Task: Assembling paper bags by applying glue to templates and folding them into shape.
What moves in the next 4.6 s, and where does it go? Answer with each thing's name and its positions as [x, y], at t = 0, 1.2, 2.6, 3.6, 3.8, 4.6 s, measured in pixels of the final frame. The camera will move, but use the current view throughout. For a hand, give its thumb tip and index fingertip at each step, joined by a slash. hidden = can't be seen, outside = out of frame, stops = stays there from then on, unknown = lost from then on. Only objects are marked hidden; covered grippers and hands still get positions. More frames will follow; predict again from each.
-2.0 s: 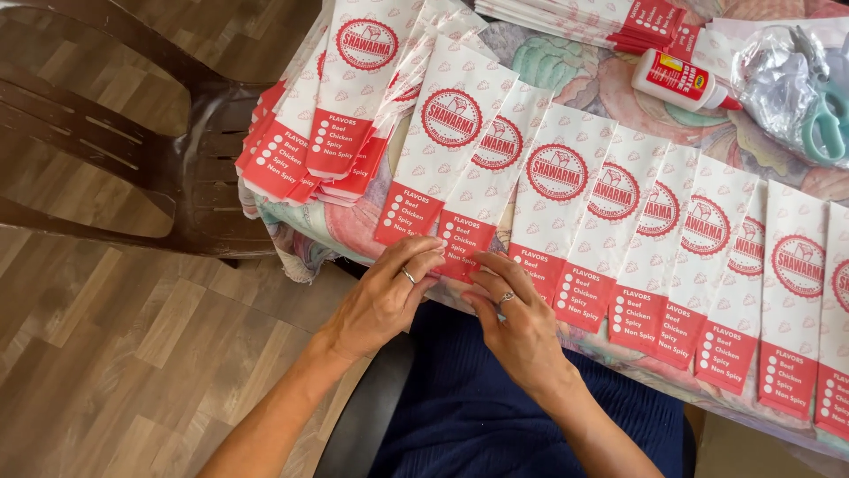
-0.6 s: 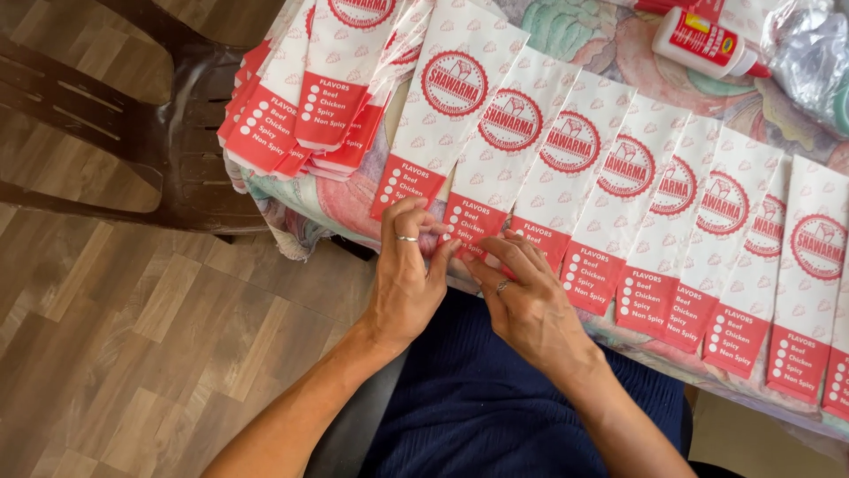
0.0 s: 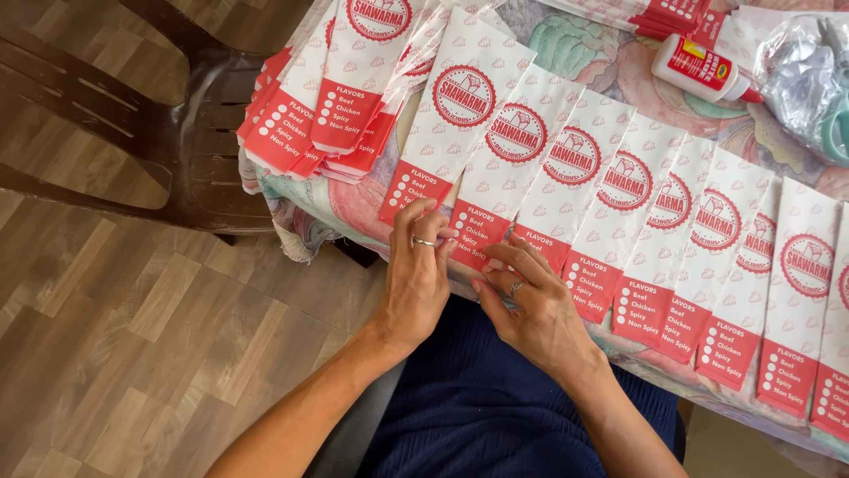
red and white shawarma bag: [452, 121] [447, 129] [452, 128] [503, 155] [569, 168] [612, 203]
left hand: [455, 239]/[450, 225] [386, 231]/[394, 230] [390, 202]/[380, 187] [401, 207]/[398, 189] [453, 206]/[449, 176] [639, 211]/[604, 152]
right hand: [472, 281]/[480, 276] [419, 248]/[423, 248] [422, 252]/[422, 246] [481, 267]/[481, 284] [526, 279]/[525, 280] [641, 276]/[683, 244]

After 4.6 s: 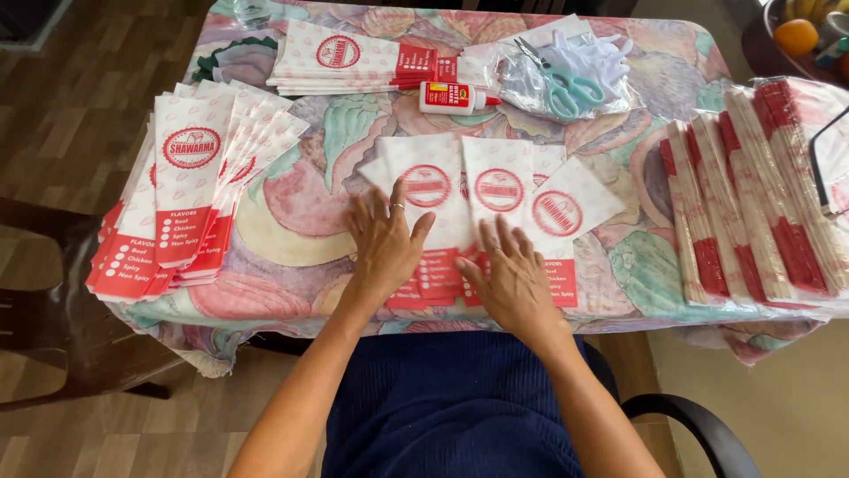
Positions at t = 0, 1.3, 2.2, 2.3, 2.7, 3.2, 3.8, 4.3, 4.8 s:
stack of red and white paper bags: [484, 219] [451, 220] [420, 212] [427, 209] [435, 214] [451, 213] [452, 214] [446, 216] [444, 228]
left hand: [434, 214]/[398, 183] [447, 215]/[421, 200] [422, 221]/[374, 207] [420, 219]/[373, 207] [381, 214]/[280, 189] [401, 223]/[376, 167] [406, 229]/[370, 171] [404, 226]/[370, 183] [405, 228]/[373, 189]
right hand: [455, 259]/[483, 224] [444, 231]/[464, 213] [486, 248]/[471, 161] [500, 257]/[496, 176] [516, 225]/[514, 207] [549, 206]/[546, 182] [564, 215]/[568, 174] [617, 209]/[584, 179] [573, 237]/[572, 222]

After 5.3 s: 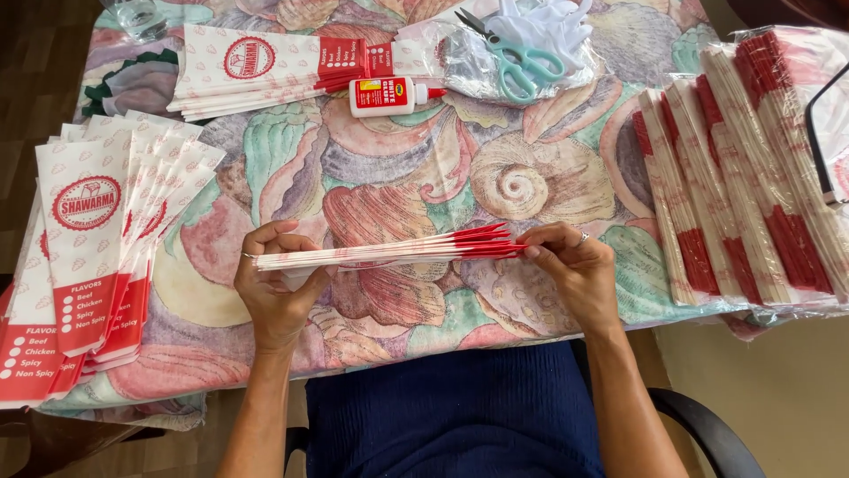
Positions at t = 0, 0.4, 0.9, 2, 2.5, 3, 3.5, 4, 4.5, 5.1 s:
stack of red and white paper bags: [391, 248] [392, 252] [389, 256] [389, 259] [385, 252] [388, 263] outside outside outside outside
left hand: [338, 261]/[293, 226] [336, 261]/[291, 225] [339, 262]/[294, 226] [340, 264]/[303, 230] [337, 259]/[298, 225] [326, 274]/[296, 249] outside/[482, 452] outside outside outside
right hand: [523, 247]/[523, 247] [536, 241]/[536, 229] [521, 256]/[523, 241] [488, 265]/[515, 186] [491, 269]/[507, 208] [498, 259]/[507, 224] [520, 457]/[550, 367] outside/[497, 455] outside [366, 466]/[304, 374]

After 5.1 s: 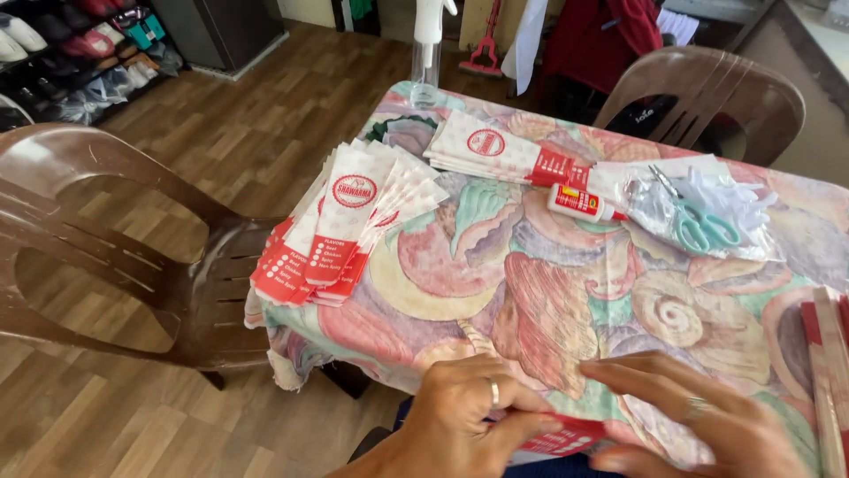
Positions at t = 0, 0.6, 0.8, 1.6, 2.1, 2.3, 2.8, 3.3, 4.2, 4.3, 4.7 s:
stack of red and white paper bags: [554, 438] [557, 429] [569, 413] [558, 328] [495, 311] [494, 319] [496, 329] [506, 347] [527, 415] [621, 442] [579, 388]
left hand: [566, 416]/[548, 415] [510, 378]/[503, 382] [581, 438]/[568, 366] [437, 336]/[458, 296] [422, 275]/[424, 256] [418, 289]/[417, 271] [447, 325]/[432, 295] [448, 330]/[429, 279] [643, 411]/[626, 405] [657, 411]/[638, 410] [484, 381]/[479, 374]
right hand: [597, 457]/[580, 367] [622, 408]/[629, 402] [605, 409]/[610, 395] [682, 309]/[694, 291] [609, 324]/[606, 304] [602, 362]/[604, 308] [587, 352]/[585, 318] [626, 362]/[618, 371] [695, 454]/[686, 415] outside/[646, 406] [699, 384]/[720, 356]

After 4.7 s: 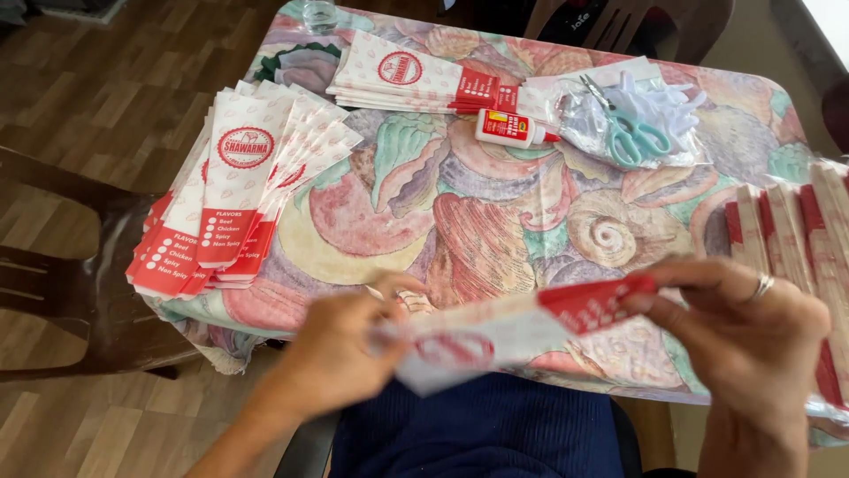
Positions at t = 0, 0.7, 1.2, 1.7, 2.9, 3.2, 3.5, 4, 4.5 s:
stack of red and white paper bags: [511, 329] [435, 257] [420, 53] [423, 80] stops
red and white shawarma bag: [237, 174] [237, 174] [234, 168] [345, 204] [485, 247] [487, 246] [487, 245] [485, 245] [512, 250]
fanned bunch of shawarma bags: hidden [265, 170] [261, 166] [279, 202] [293, 216] stops
left hand: [408, 341]/[399, 336] [375, 260]/[364, 231] [188, 198]/[188, 174] [340, 250]/[321, 210] [473, 351]/[474, 337] [475, 338]/[473, 335] [470, 333]/[467, 336] [463, 340]/[469, 329] [411, 312]/[443, 299]
right hand: [627, 309]/[649, 277] [504, 280]/[508, 250] [487, 67]/[493, 48] [422, 153]/[414, 131] [490, 355]/[493, 345] [489, 342]/[495, 342] [489, 341]/[495, 342] [491, 339]/[494, 332] [509, 335]/[505, 317]

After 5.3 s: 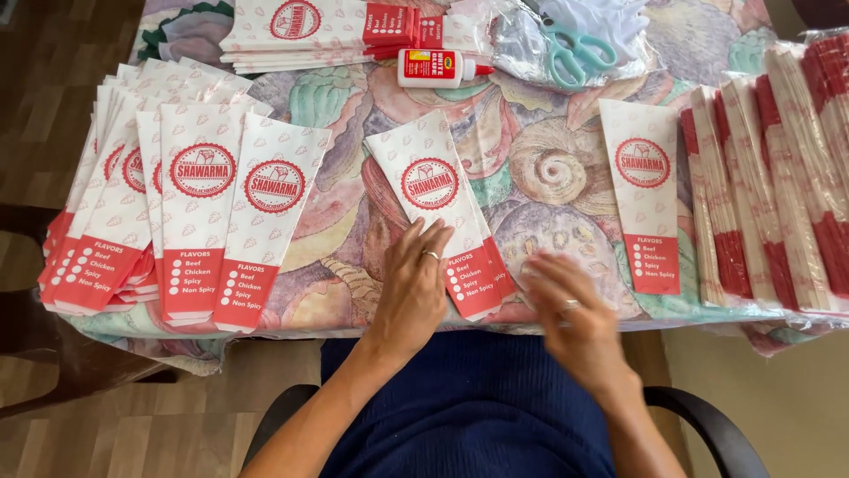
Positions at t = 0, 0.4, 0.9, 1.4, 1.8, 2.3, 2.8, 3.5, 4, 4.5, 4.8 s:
red and white shawarma bag: [467, 212] [467, 215] [482, 210] [493, 210] [494, 208] [513, 203] [585, 205] stops
red and white shawarma bag: [439, 215] [399, 219] [364, 215] [364, 215] [364, 215] [364, 215] [364, 215] [360, 219] [443, 211] stops
left hand: [434, 264]/[452, 224] [401, 287]/[393, 234] [507, 322]/[507, 308] [500, 315]/[499, 310] [505, 307]/[501, 296] [510, 307]/[529, 272] [590, 307]/[607, 273] [369, 303]/[374, 281] [436, 303]/[435, 300] [440, 314]/[437, 307] [440, 299]/[434, 304]
right hand: [530, 294]/[517, 280] [513, 314]/[505, 293] [510, 326]/[511, 304] [519, 315]/[519, 313] [514, 308]/[521, 306] [656, 280]/[653, 264] [657, 295]/[654, 285] [544, 301]/[540, 296] [454, 326]/[456, 312] [460, 318]/[459, 312] [455, 302]/[463, 308]

